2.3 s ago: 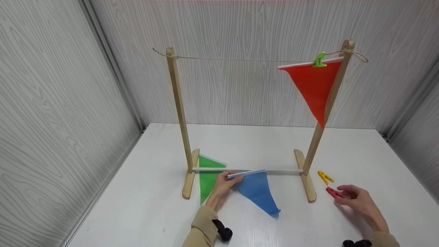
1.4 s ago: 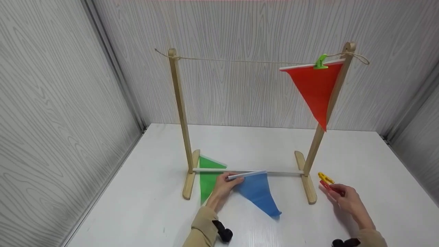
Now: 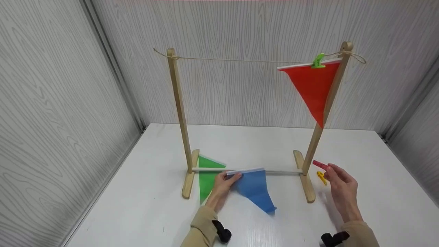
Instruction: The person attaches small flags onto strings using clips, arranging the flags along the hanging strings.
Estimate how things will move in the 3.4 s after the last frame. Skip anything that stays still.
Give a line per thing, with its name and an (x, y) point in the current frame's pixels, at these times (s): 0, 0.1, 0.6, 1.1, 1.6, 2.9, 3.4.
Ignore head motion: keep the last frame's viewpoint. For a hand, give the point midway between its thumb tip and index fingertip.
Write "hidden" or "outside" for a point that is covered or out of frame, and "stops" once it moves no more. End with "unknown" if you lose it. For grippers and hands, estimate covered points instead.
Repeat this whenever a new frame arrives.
blue triangular flag: (255, 187) (255, 187) (249, 177) (242, 175) (242, 164) (245, 135) (244, 124)
red clothespin: (321, 165) (321, 164) (322, 159) (322, 152) (318, 144) (294, 102) (288, 83)
left hand: (238, 169) (238, 168) (234, 162) (231, 152) (228, 142) (226, 115) (224, 104)
right hand: (324, 161) (326, 161) (328, 154) (329, 147) (326, 139) (301, 95) (293, 73)

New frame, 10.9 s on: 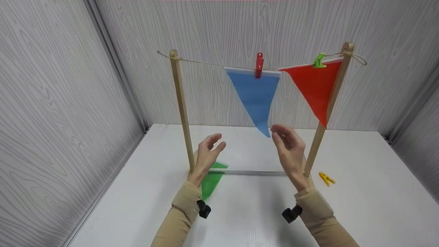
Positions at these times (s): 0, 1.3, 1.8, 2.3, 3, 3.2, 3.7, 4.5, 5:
green triangular flag: (211, 178) (211, 178) (212, 173) (212, 173) (215, 175) (219, 176) (227, 183) (235, 190) (239, 193)
left hand: (221, 136) (211, 175) (212, 178) (212, 180) (215, 180) (218, 182) (229, 186) (236, 189) (240, 190)
right hand: (271, 127) (260, 173) (259, 175) (260, 175) (259, 176) (259, 176) stops

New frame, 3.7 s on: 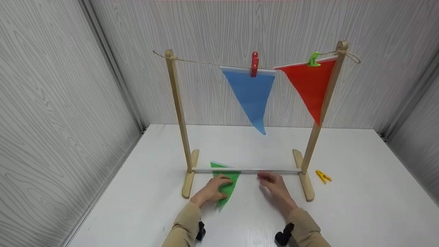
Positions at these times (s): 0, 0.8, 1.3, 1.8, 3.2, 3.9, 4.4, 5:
green triangular flag: (224, 182) (233, 189) (237, 192) (238, 192) (239, 193) (241, 193) (246, 194) (244, 192)
left hand: (227, 185) (234, 188) (238, 189) (239, 190) (238, 190) (237, 188) (233, 180) (225, 166)

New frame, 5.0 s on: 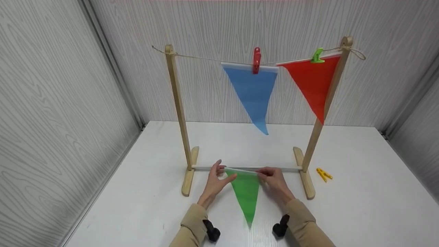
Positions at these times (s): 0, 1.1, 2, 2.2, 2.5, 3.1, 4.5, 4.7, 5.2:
left hand: (225, 164) (225, 172) stops
right hand: (255, 170) (256, 169) (302, 163) (319, 164) (327, 169) stops

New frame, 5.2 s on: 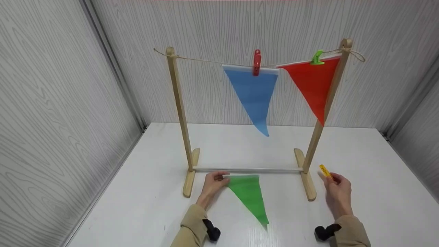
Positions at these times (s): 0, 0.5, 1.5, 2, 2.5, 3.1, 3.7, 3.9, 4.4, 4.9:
green triangular flag: (250, 194) (249, 194) (249, 193) (246, 190) (241, 180) (231, 167) (223, 153) (221, 147) (217, 139) (210, 128)
yellow clothespin: (326, 172) (325, 171) (325, 168) (325, 162) (324, 157) (326, 150) (314, 138) (305, 131) (280, 114) (257, 97)
left hand: (226, 174) (226, 174) (225, 172) (225, 167) (219, 161) (210, 148) (199, 131) (196, 127) (191, 117) (182, 104)
right hand: (326, 172) (325, 171) (329, 165) (332, 160) (329, 153) (332, 147) (320, 134) (313, 128) (288, 109) (264, 89)

